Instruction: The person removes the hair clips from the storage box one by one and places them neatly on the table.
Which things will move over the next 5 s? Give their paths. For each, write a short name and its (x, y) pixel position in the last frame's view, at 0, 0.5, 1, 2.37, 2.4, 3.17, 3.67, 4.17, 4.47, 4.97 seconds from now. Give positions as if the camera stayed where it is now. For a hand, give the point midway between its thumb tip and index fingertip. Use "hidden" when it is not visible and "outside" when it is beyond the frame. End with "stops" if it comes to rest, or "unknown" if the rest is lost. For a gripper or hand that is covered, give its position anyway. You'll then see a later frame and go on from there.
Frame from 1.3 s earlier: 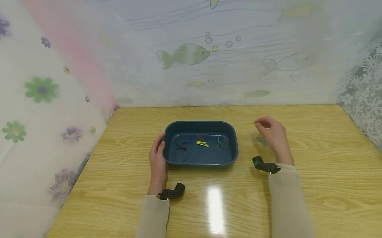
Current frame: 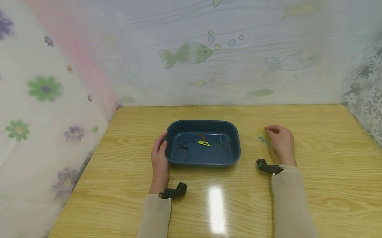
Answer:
right hand: (265, 128) (265, 130) (264, 131) (262, 121) (261, 120) (255, 115) (242, 117) (219, 123) (204, 131) (196, 139)

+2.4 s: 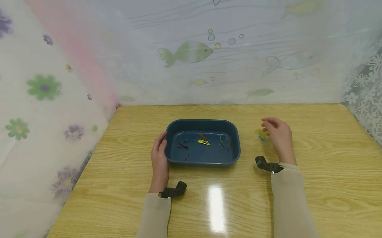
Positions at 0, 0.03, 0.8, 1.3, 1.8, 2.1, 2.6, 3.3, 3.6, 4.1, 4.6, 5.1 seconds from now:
right hand: (262, 120) (261, 120) (255, 114) (242, 116) (219, 122) (204, 131) (195, 138) (185, 149) (185, 152) (183, 155) (186, 155) (189, 152)

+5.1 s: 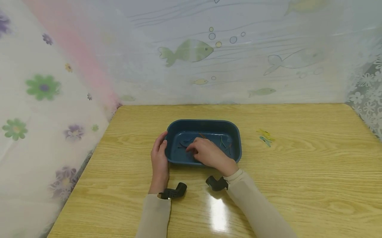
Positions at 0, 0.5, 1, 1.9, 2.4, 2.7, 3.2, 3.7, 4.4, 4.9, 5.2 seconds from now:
pink hair clip: (192, 152) (191, 148) (195, 144) (208, 132) (220, 130) (226, 128) (235, 126) (244, 123) (252, 120) (255, 121) (259, 123)
right hand: (189, 153) (189, 153) (191, 150) (210, 140) (221, 133) (227, 130) (236, 127) (244, 124) (253, 119) (257, 121) (261, 122)

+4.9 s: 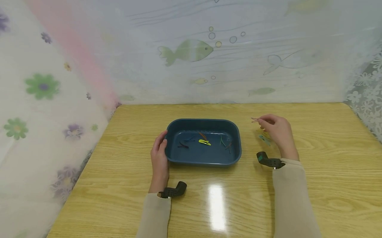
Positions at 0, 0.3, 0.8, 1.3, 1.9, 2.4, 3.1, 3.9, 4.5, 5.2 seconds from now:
pink hair clip: (255, 120) (259, 122) (262, 125) (264, 126) stops
right hand: (256, 120) (260, 121) (265, 123) (266, 126) (267, 129) (270, 124) (267, 120) (259, 115) (247, 115) (232, 122)

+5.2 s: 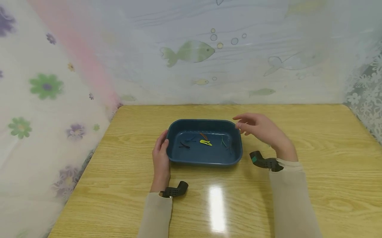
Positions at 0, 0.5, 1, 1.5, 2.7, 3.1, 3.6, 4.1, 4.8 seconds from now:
red hair clip: (184, 145) (184, 145) (184, 145) (184, 145) (184, 143) (187, 141) (195, 138) (203, 133) (216, 134)
right hand: (233, 122) (208, 129) (193, 135) (184, 139) (181, 145) (187, 141) (195, 136) (204, 132) (218, 136)

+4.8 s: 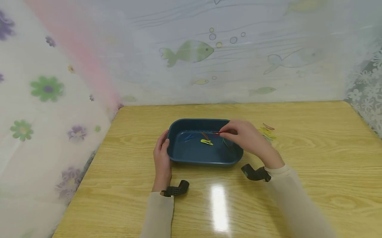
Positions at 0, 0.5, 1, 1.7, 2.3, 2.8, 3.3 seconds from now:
red hair clip: (217, 134) (230, 129) (239, 126) (254, 123) (266, 123) (267, 125) (271, 129)
right hand: (219, 136) (231, 131) (241, 127) (256, 123) (268, 121) (269, 126) (274, 130)

